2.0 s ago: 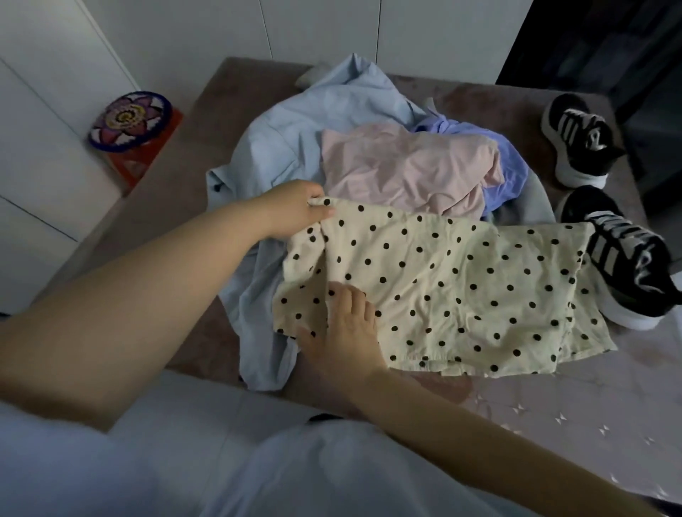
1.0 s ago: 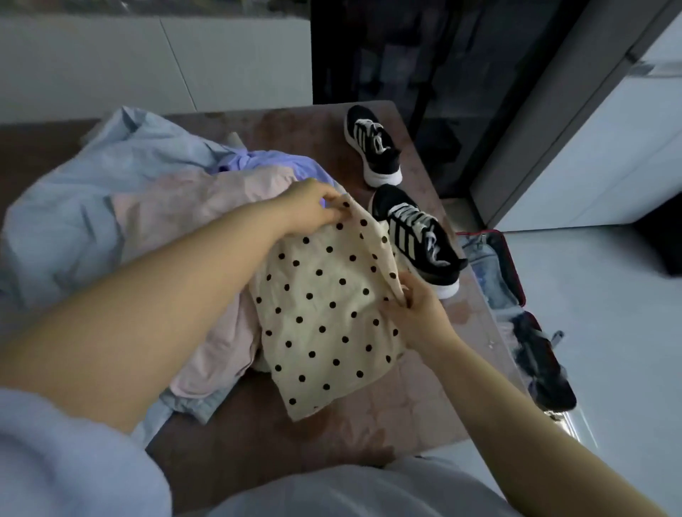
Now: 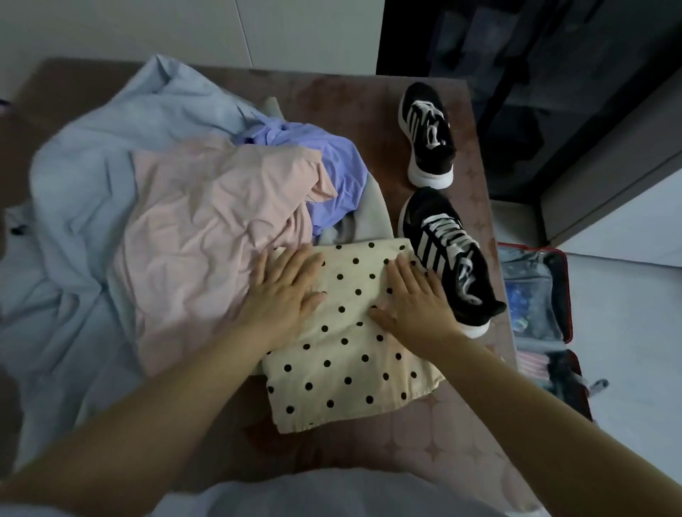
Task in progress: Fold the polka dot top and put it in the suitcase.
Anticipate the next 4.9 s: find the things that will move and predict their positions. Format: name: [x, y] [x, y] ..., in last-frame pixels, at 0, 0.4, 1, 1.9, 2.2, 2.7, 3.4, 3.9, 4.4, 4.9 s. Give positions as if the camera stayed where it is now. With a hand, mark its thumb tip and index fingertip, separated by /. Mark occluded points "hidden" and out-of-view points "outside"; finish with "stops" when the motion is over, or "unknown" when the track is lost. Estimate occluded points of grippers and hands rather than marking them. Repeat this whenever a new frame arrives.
cream polka dot top: [346, 341] [352, 335] [350, 342] [361, 408] [356, 394] [356, 400] [372, 486] outside outside [610, 391]
left hand: [319, 291]/[312, 255] [300, 267]/[294, 238] [309, 297]/[303, 242] [334, 421]/[341, 396] [340, 407]/[331, 358] [310, 409]/[271, 369] [339, 480]/[330, 418] outside [677, 484]/[629, 416] [564, 388]/[557, 350]
right hand: [367, 304]/[391, 255] [365, 285]/[357, 242] [392, 282]/[389, 261] [376, 415]/[369, 370] [366, 395]/[362, 347] [393, 395]/[411, 334] [411, 487]/[433, 437] outside outside [637, 401]/[628, 372]

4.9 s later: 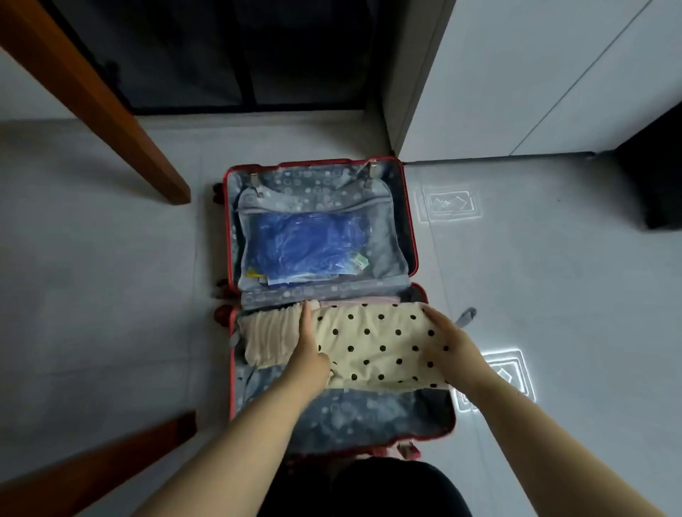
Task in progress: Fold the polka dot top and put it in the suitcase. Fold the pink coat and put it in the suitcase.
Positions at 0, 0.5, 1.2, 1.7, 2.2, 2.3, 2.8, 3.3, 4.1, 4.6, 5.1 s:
cream polka dot top: [378, 346] [366, 321] [355, 329] stops
left hand: [315, 358]/[307, 298] [343, 332]/[339, 305] [275, 377]/[259, 342] unknown
right hand: [431, 349]/[420, 306] [390, 321]/[396, 299] [381, 373]/[380, 338] unknown

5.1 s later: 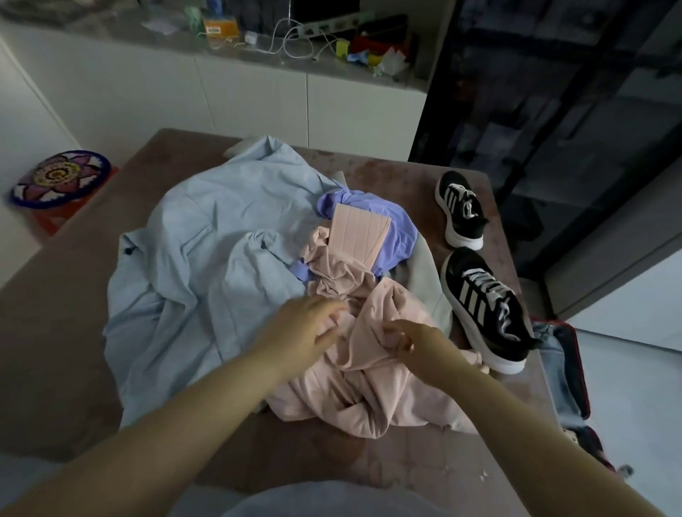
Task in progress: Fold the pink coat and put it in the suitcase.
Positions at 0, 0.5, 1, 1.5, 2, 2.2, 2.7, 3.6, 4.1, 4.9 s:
pink hooded coat: [362, 346] [359, 349] [362, 361] [336, 352] [350, 332] [381, 284] [395, 229] [389, 307] [381, 295] [365, 300]
left hand: [344, 326]/[349, 307] [371, 277]/[381, 255] [254, 335]/[259, 332] [249, 364]/[264, 334] [291, 245]/[270, 218] [346, 232]/[332, 224] [239, 81]/[256, 71] [366, 303]/[359, 307] [240, 202]/[247, 205] [278, 354]/[301, 323]
right hand: [399, 344]/[380, 325] [407, 337]/[421, 310] [477, 415]/[486, 374] [335, 271]/[353, 274] [369, 176]/[361, 176] [450, 70]/[424, 56] [505, 63]/[483, 90] [403, 346]/[396, 331] [564, 276]/[544, 265] [385, 345]/[383, 334]

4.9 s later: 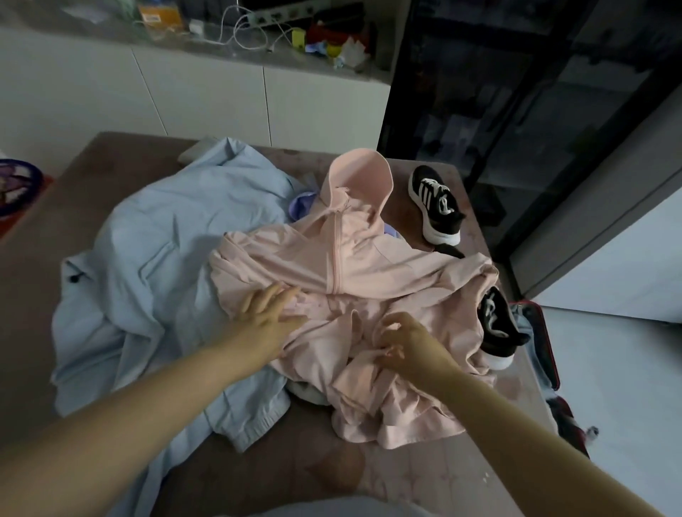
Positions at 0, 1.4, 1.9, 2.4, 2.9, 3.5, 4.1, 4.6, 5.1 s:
pink hooded coat: [350, 309] [341, 347] [325, 318] [321, 322] [336, 338] [342, 336] [340, 324] [331, 293] [332, 341]
left hand: [263, 380]/[285, 343] [281, 247]/[281, 241] [179, 294]/[185, 256] [259, 369]/[247, 370] [232, 436]/[235, 427] [298, 234]/[293, 213] [314, 228]/[301, 229] [270, 176]/[274, 180] [289, 261]/[263, 235]
right hand: [377, 358]/[373, 345] [380, 282]/[385, 244] [352, 407]/[342, 394] [415, 353]/[410, 358] [385, 435]/[385, 449] [397, 247]/[392, 242] [381, 186]/[386, 197] [394, 145]/[386, 115] [351, 299]/[353, 272]

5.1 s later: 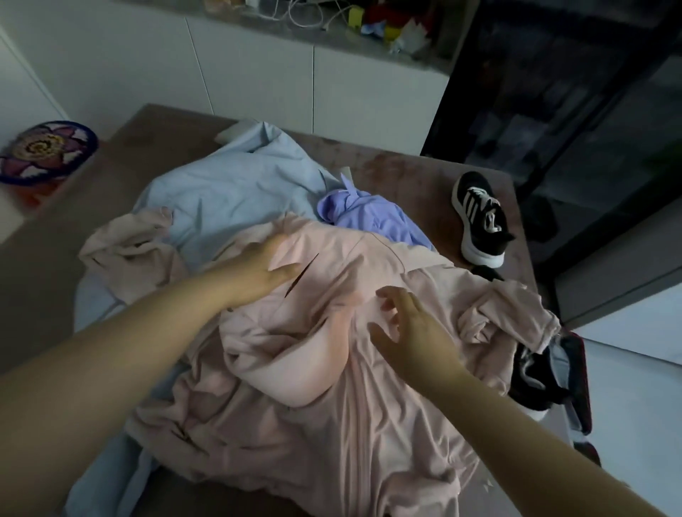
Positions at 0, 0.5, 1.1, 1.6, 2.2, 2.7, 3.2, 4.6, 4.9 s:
pink hooded coat: [341, 362] [328, 369] [314, 354] [289, 342] [232, 323] [235, 309] [222, 303] [189, 318] [156, 349]
left hand: [307, 267]/[284, 233] [292, 301]/[272, 320] [129, 309]/[116, 305] [168, 261]/[187, 239] [46, 273]/[43, 269] unknown
right hand: [368, 320]/[375, 290] [327, 322]/[324, 327] [305, 398]/[308, 349] [203, 258]/[193, 240] [205, 210]/[206, 216] [164, 261]/[161, 250] [127, 348]/[111, 330] outside outside

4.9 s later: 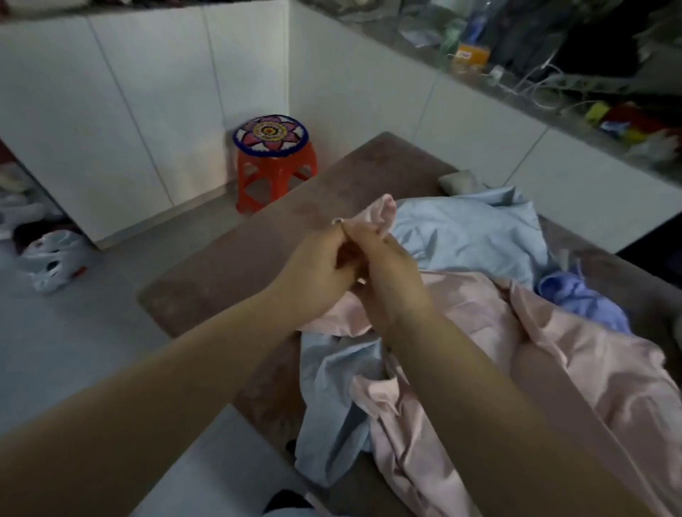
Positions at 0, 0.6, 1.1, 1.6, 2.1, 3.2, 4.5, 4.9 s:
pink hooded coat: [511, 378] [553, 444] [549, 428] [529, 411] [551, 432] outside [559, 428] [539, 417]
left hand: [363, 255]/[377, 238] [431, 315]/[436, 289] [424, 266]/[415, 274] [407, 263]/[394, 246] [554, 351]/[531, 324] outside [434, 270]/[463, 277] [433, 285]/[432, 270]
right hand: [349, 223]/[338, 225] outside outside [679, 474]/[666, 438] outside outside outside [678, 452]/outside

